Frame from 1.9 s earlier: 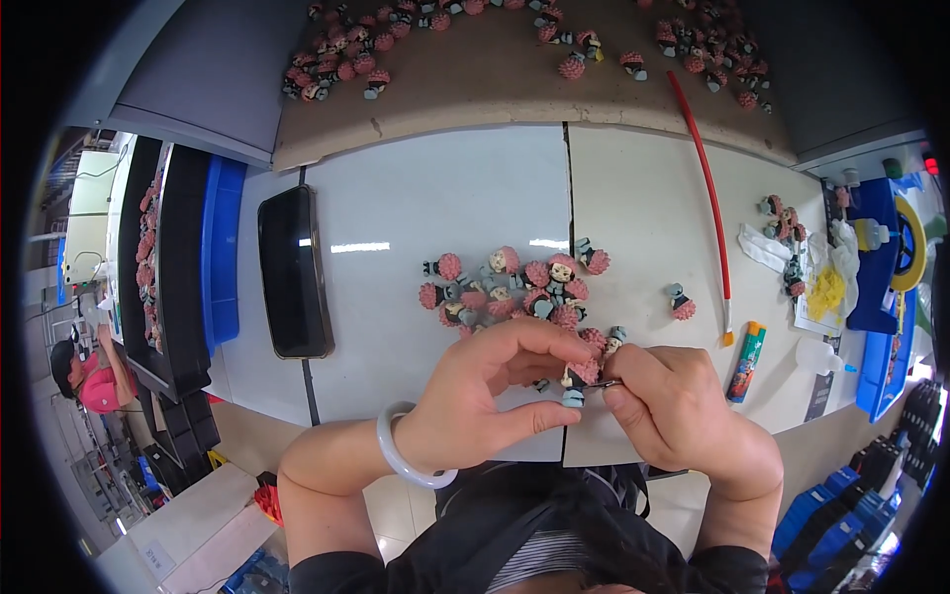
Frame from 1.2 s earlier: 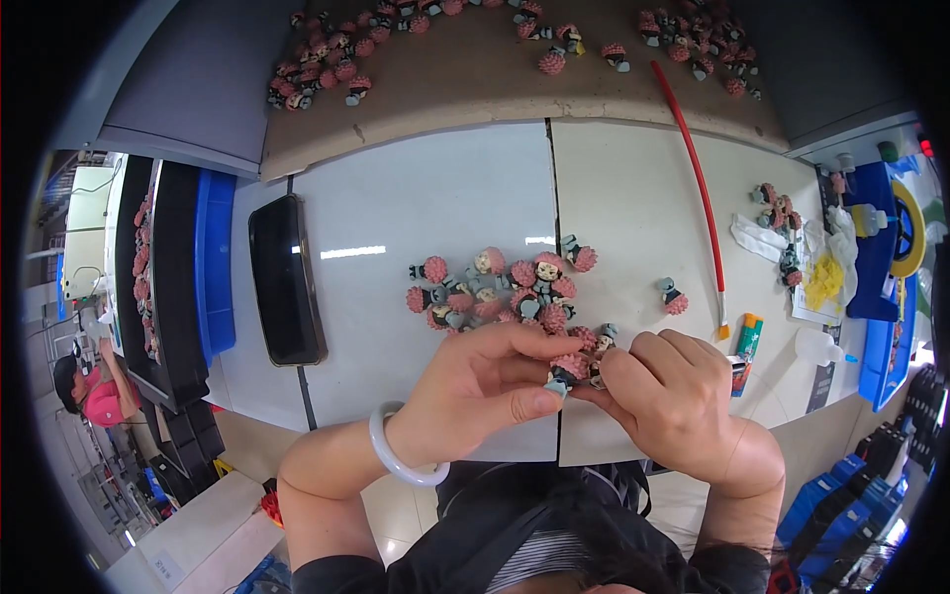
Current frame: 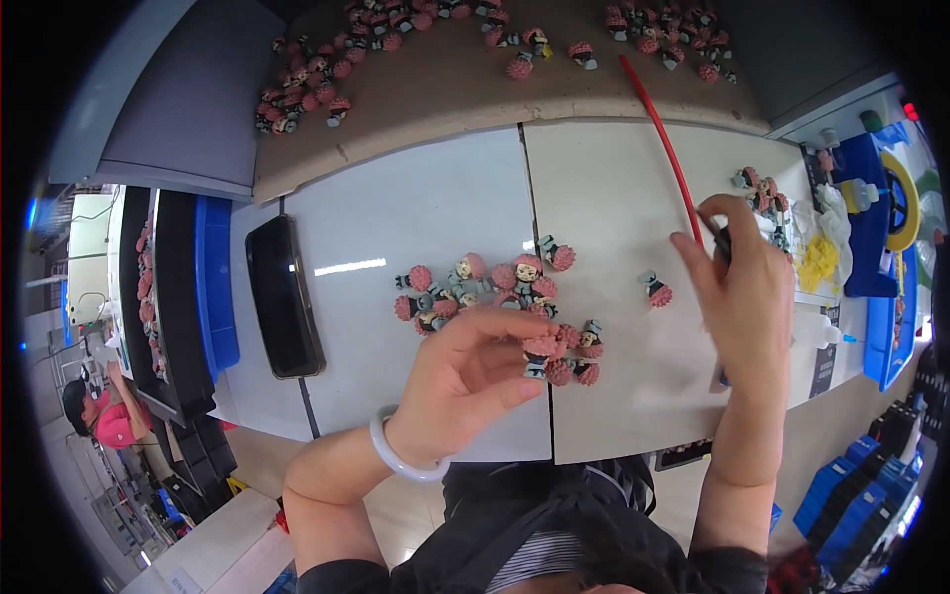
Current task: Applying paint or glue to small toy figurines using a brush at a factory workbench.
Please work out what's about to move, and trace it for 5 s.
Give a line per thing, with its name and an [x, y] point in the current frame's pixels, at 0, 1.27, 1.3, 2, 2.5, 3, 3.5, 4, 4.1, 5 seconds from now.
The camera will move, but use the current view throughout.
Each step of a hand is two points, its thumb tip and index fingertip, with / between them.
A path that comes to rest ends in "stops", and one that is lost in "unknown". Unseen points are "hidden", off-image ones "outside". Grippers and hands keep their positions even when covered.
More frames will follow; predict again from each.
pink-haired toy figurine: [539, 355] [537, 352] [537, 352] [548, 362] [548, 367] [546, 369] [541, 375] [546, 373] [548, 374] [494, 353]
slim metal craft knife: [723, 242] [592, 357] [593, 358] [579, 366] [580, 370] [576, 365] [572, 372] [574, 373] [575, 374] [878, 474]
left hand: [530, 391]/[534, 329] [525, 375]/[543, 326] [524, 375]/[544, 327] [538, 382]/[548, 342] [534, 388]/[550, 348] [531, 388]/[545, 348] [528, 397]/[545, 354] [527, 394]/[548, 353] [529, 394]/[549, 354] [508, 384]/[502, 336]
right hand: [673, 244]/[700, 228] [584, 357]/[593, 341] [577, 364]/[590, 347] [565, 384]/[601, 370] [558, 389]/[600, 371] [561, 386]/[603, 369] [559, 392]/[600, 374] [561, 393]/[602, 375] [560, 394]/[601, 374] [882, 401]/[887, 390]

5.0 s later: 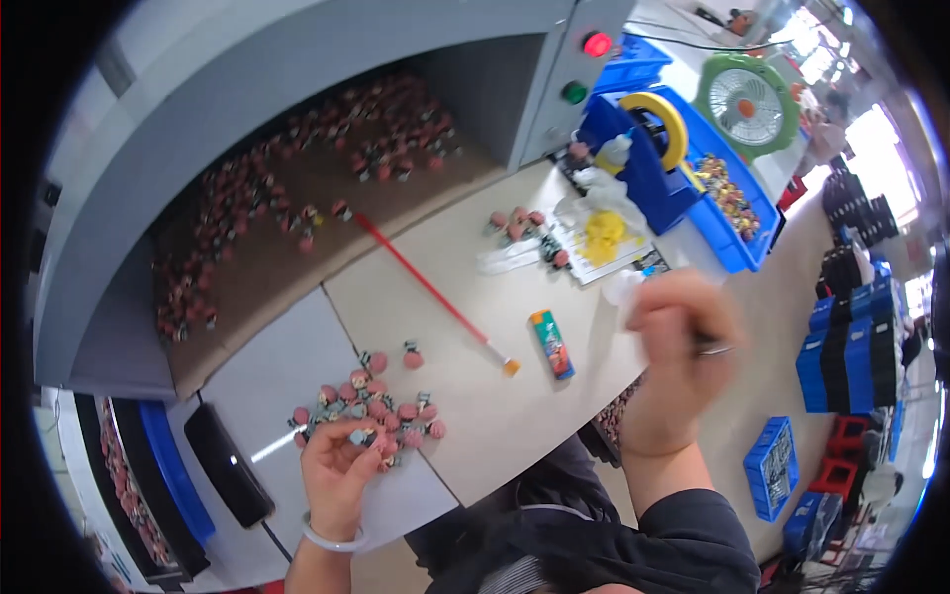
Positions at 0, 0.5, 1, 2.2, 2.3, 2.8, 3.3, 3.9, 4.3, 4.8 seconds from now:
pink-haired toy figurine: [365, 437] [374, 429] [372, 430] [422, 449] [422, 449] [450, 526] hidden hidden hidden hidden
pink-haired toy figurine: [413, 355] [413, 355] [413, 355] [413, 355] [413, 355] [413, 355] [413, 355] [413, 355] [400, 373] [373, 411]
slim metal craft knife: [710, 346] [724, 175] [733, 232] [458, 417] [460, 421] [492, 485] [782, 198] [547, 380] [469, 345] [447, 381]
small piece of yellow tape: hidden [696, 173] [704, 185] [419, 459] [419, 461] [441, 526] hidden hidden hidden hidden
left hand: [383, 454]/[368, 424] [382, 444]/[366, 418] [378, 444]/[364, 418] [430, 477]/[414, 450] [426, 479]/[415, 453] [433, 528]/[441, 468] [423, 471]/[427, 437] [375, 327]/[375, 311] [397, 377]/[397, 364] [382, 437]/[367, 390]
right hand: [656, 296]/[650, 286] [702, 178]/[705, 179] [712, 205]/[713, 190] [424, 465]/[420, 417] [422, 472]/[423, 422] [462, 538]/[445, 519] [767, 192]/[774, 186] [530, 402]/[514, 389] [432, 374]/[424, 353] [428, 405]/[421, 381]

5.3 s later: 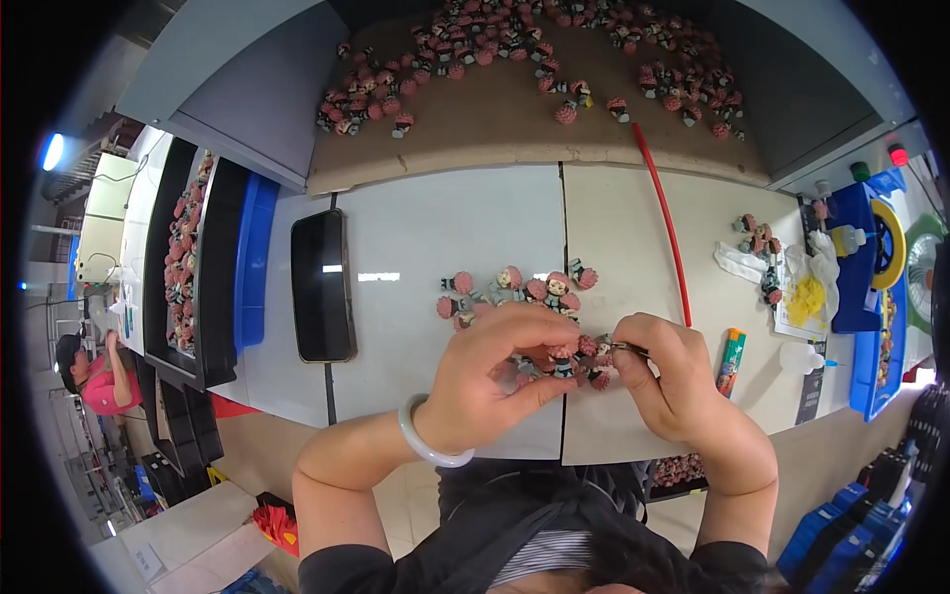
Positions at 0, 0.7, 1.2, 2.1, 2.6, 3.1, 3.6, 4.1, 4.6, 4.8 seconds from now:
pink-haired toy figurine: [563, 356] [563, 364] [572, 378] [570, 364] [568, 359] [567, 365] [564, 362] [566, 367] [561, 358] [564, 359]
red-handled paintbrush: [672, 233] [672, 233] [672, 233] [672, 233] [782, 311] [752, 364] [743, 346] [738, 381] [737, 402] [747, 391]
slim metal craft knife: [631, 350] [606, 361] [597, 374] [670, 372] [713, 369] [701, 370] [721, 362] [692, 373] [697, 374] [704, 364]
left hand: [561, 388]/[567, 333] [566, 396]/[574, 336] [573, 413]/[585, 342] [577, 403]/[587, 336] [571, 382]/[563, 343] [576, 385]/[556, 356] [576, 392]/[549, 359] [571, 393]/[551, 362] [565, 391]/[544, 342] [566, 389]/[547, 343]
right hand: [617, 357]/[618, 337] [603, 369]/[602, 346] [597, 375]/[608, 370] [625, 346]/[635, 330] [731, 306]/[731, 302] [681, 322]/[683, 329] [695, 329]/[702, 335] [691, 362]/[696, 353] [688, 375]/[694, 373] [691, 368]/[698, 364]

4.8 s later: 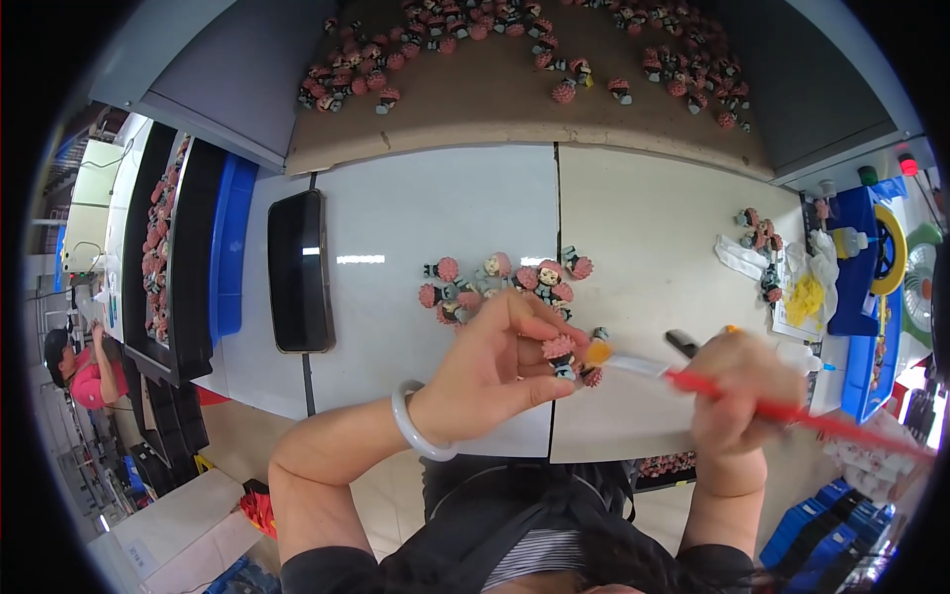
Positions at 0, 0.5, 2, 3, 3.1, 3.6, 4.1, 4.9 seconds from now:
pink-haired toy figurine: [560, 355] [570, 374] [566, 386] [566, 385] [568, 386] [570, 382] [569, 378] [563, 362]
red-handled paintbrush: [764, 407] [768, 395] [727, 438] [656, 210] stops
slim metal craft knife: [715, 371] [732, 382] [691, 383] [598, 381] [595, 385] [594, 380] [591, 378] [624, 353]
left hand: [562, 387]/[543, 337] [558, 389]/[576, 341] [563, 393]/[546, 377] [562, 402]/[582, 347] [563, 403]/[582, 347] [565, 403]/[576, 346] [567, 399]/[578, 338] [564, 402]/[575, 327]
right hand: [702, 375]/[708, 370] [749, 403]/[742, 380] [651, 401]/[658, 396] [593, 389]/[600, 368] [592, 391]/[595, 369] [595, 387]/[595, 367] [598, 381]/[594, 367] [616, 358]/[615, 340]

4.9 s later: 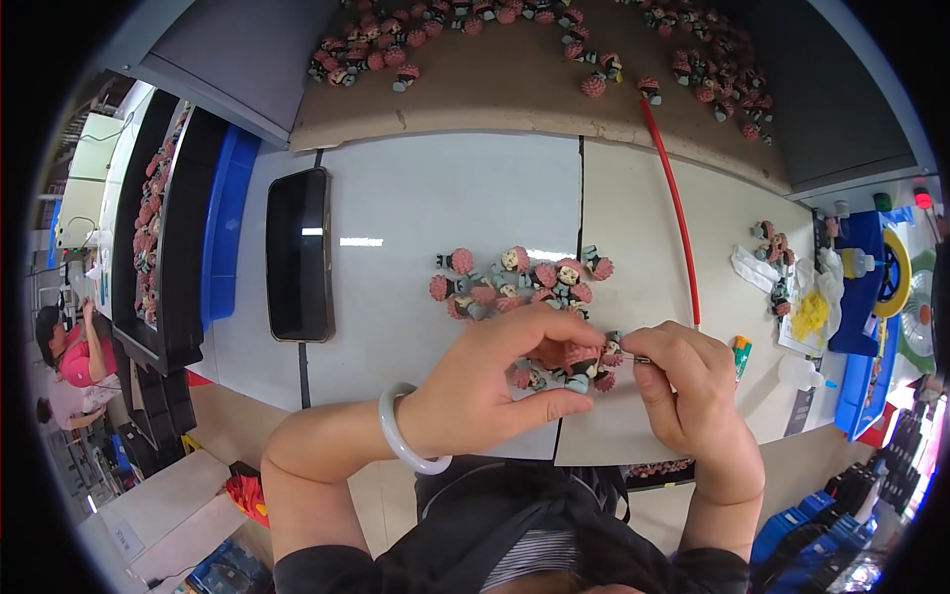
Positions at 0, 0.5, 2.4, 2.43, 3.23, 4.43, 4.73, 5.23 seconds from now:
pink-haired toy figurine: [580, 367] [588, 383] [587, 380] [587, 380] [591, 388] [589, 385] [577, 354] [584, 367]
slim metal craft knife: [641, 359] [619, 381] [620, 384] [620, 384] [616, 385] [611, 384] [673, 350] [623, 378]
left hand: [579, 408]/[595, 331] [586, 431]/[605, 351] [580, 414]/[598, 352] [580, 415]/[598, 351] [583, 422]/[608, 357] [585, 422]/[599, 352] [576, 376]/[599, 340] [579, 394]/[601, 358]
right hand: [631, 363]/[633, 346] [597, 398]/[629, 373] [611, 392]/[619, 370] [610, 392]/[619, 371] [604, 396]/[612, 381] [609, 391]/[616, 385] [660, 348]/[645, 356] [595, 392]/[623, 367]

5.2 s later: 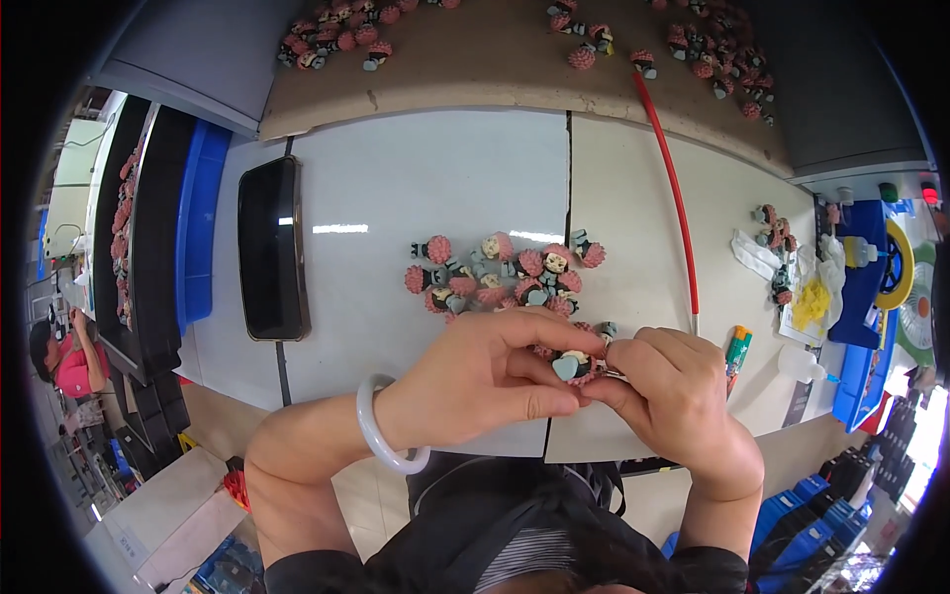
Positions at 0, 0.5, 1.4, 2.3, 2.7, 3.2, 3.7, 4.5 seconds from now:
slim metal craft knife: [616, 376] [601, 377] [593, 384] [611, 365] [599, 372] stops
left hand: [567, 396]/[592, 354] [557, 401]/[578, 356] [549, 405]/[564, 364] [565, 369]/[572, 334] [557, 398]/[578, 347] [566, 398]/[571, 347] [567, 392]/[566, 344] [561, 374]/[567, 343]
right hand: [586, 391]/[615, 364] [586, 396]/[621, 378] [590, 390]/[626, 383] [594, 382]/[630, 369] stops

